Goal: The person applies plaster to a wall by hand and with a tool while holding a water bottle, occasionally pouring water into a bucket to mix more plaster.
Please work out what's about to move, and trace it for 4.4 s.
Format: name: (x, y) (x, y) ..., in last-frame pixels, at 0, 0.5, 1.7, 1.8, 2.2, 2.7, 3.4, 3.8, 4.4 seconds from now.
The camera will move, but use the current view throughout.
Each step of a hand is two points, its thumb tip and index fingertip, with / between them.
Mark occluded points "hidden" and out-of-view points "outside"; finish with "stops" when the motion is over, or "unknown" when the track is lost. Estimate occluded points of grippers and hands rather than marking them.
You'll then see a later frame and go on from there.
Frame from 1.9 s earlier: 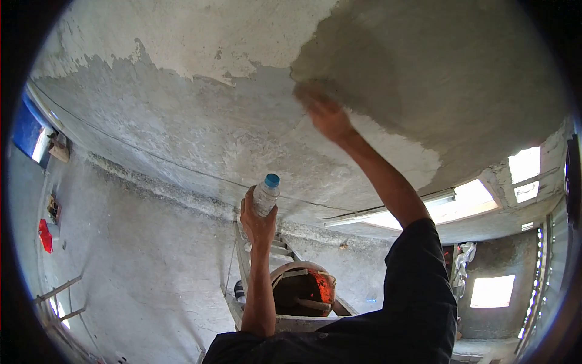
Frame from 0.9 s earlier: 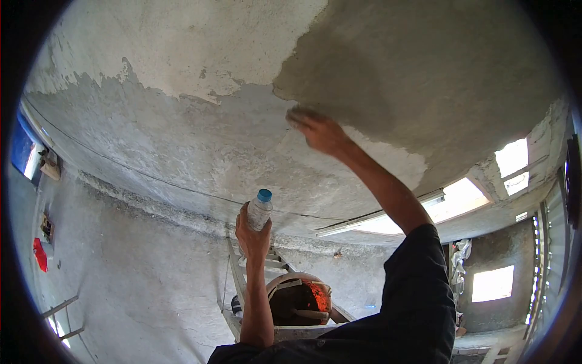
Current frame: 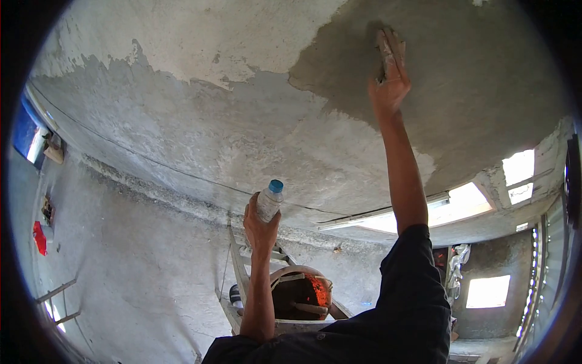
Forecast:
clear plastic water bottle with blue cap: (268, 203) (267, 202) (269, 203) (268, 203) (267, 203) (269, 204) (269, 204) (266, 202) (179, 217)
gray plaster-covered sponge: (383, 51) (364, 70) (327, 97) (296, 118) (315, 87) (311, 86) (310, 90) (308, 143) hidden
left hand: (276, 213)/(260, 192) (276, 211)/(258, 193) (278, 212)/(261, 194) (277, 212)/(260, 194) (276, 212)/(259, 194) (276, 214)/(260, 193) (277, 213)/(260, 193) (274, 211)/(256, 191) (199, 184)/(55, 227)
right hand: (365, 68)/(374, 35) (358, 79)/(357, 55) (328, 111)/(317, 92) (305, 130)/(288, 114) (316, 102)/(304, 85) (317, 97)/(303, 82) (318, 111)/(296, 99) (316, 154)/(301, 139) (389, 277)/(390, 270)

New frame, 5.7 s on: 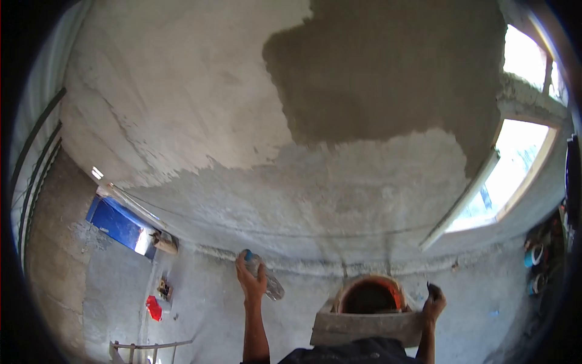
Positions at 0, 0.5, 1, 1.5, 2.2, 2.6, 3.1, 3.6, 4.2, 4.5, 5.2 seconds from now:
clear plastic water bottle with blue cap: (262, 274) (304, 277) (323, 280) (273, 145) (281, 181) (309, 235) (307, 227) (316, 226) stops
gray plaster-covered sponge: (433, 291) (428, 290) (427, 292) (427, 291) (429, 288) (372, 216) (302, 141) (298, 147) (314, 155) (310, 159) (330, 161)
left hand: (260, 261)/(241, 250) (302, 266)/(285, 250) (327, 274)/(320, 261) (293, 134)/(283, 139) (295, 177)/(275, 173) (317, 231)/(302, 233) (315, 225)/(301, 227) (325, 224)/(312, 227) stops
right hand: (432, 292)/(431, 285) (428, 293)/(426, 287) (426, 292)/(423, 285) (428, 293)/(427, 286) (429, 287)/(430, 282) (370, 217)/(370, 211) (306, 150)/(292, 143) (308, 148)/(295, 141) (322, 163)/(306, 156) (318, 170)/(306, 161) (326, 152)/(325, 153)

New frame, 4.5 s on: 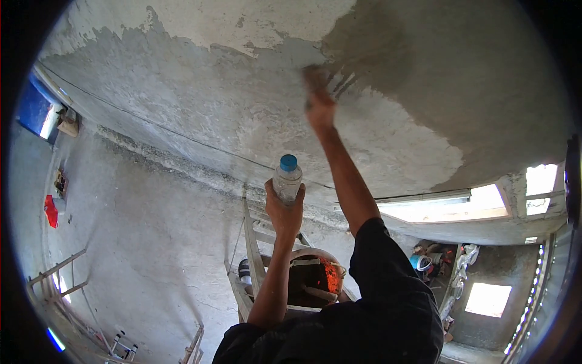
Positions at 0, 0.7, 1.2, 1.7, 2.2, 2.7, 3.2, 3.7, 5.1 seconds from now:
gray plaster-covered sponge: (313, 78) (339, 97) (365, 50) (368, 57) (370, 61) (356, 78) (334, 92) (348, 101) (370, 85)
right hand: (313, 98)/(307, 78) (342, 84)/(336, 83) (359, 58)/(365, 35) (361, 68)/(354, 45) (364, 69)/(368, 46) (349, 91)/(347, 71) (339, 110)/(328, 93) (355, 114)/(341, 101) (372, 92)/(364, 81)

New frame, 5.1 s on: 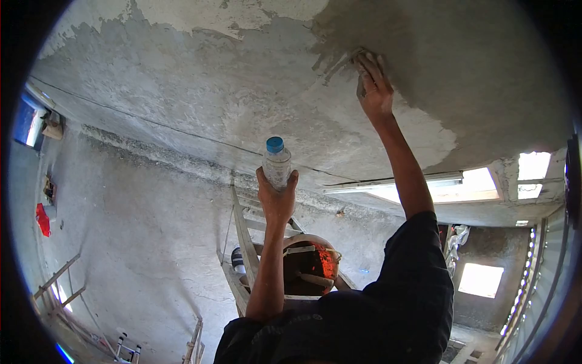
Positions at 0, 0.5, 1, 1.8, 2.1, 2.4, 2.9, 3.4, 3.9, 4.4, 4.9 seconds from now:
gray plaster-covered sponge: (364, 66) (357, 68) (357, 69) (372, 44) (360, 33) (320, 57) (341, 94) (338, 123) (408, 59) (402, 35) (403, 28)
right hand: (365, 74)/(357, 62) (360, 76)/(351, 66) (359, 79)/(352, 70) (372, 59)/(367, 41) (354, 54)/(353, 33) (333, 73)/(322, 59) (352, 92)/(338, 85) (339, 123)/(335, 113) (389, 59)/(402, 40) (402, 48)/(384, 30) (403, 40)/(390, 19)

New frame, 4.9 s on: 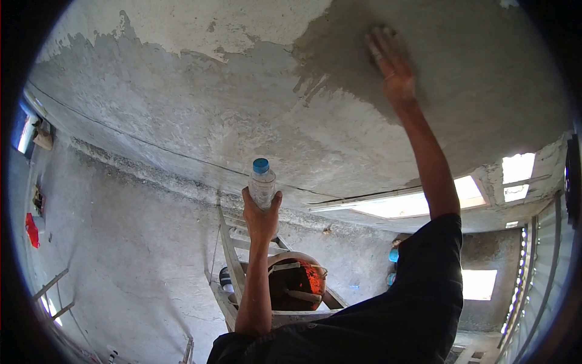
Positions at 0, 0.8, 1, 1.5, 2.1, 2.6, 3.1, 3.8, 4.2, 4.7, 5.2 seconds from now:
gray plaster-covered sponge: (379, 47) (356, 74) (398, 26) (387, 44) (406, 52) (393, 41) (338, 57) (382, 35) (298, 99) (304, 69) (307, 71)
right hand: (379, 59)/(367, 40) (358, 83)/(338, 68) (398, 27)/(396, 6) (381, 58)/(371, 33) (398, 61)/(408, 35) (376, 54)/(379, 28) (337, 72)/(329, 44) (366, 46)/(367, 18) (304, 105)/(290, 94) (317, 73)/(297, 59) (315, 80)/(300, 65)

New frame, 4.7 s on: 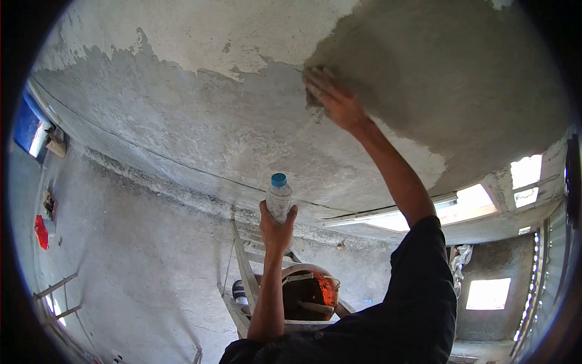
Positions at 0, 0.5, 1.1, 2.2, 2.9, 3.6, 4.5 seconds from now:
clear plastic water bottle with blue cap: (278, 199) (280, 199) (280, 199) (282, 199) (281, 199) (341, 246) (406, 275)
gray plaster-covered sponge: (315, 88) (318, 89) (330, 63) (333, 97) (304, 119) (379, 266) (397, 303)
left hand: (294, 209)/(274, 201) (295, 209)/(274, 202) (296, 209)/(274, 201) (297, 209)/(276, 201) (298, 209)/(276, 201) (336, 253)/(351, 234) (410, 282)/(414, 282)
right hand: (327, 92)/(308, 78) (326, 98)/(311, 85) (342, 76)/(321, 55) (329, 113)/(315, 96) (312, 132)/(299, 117) (385, 260)/(381, 256) (401, 300)/(400, 294)

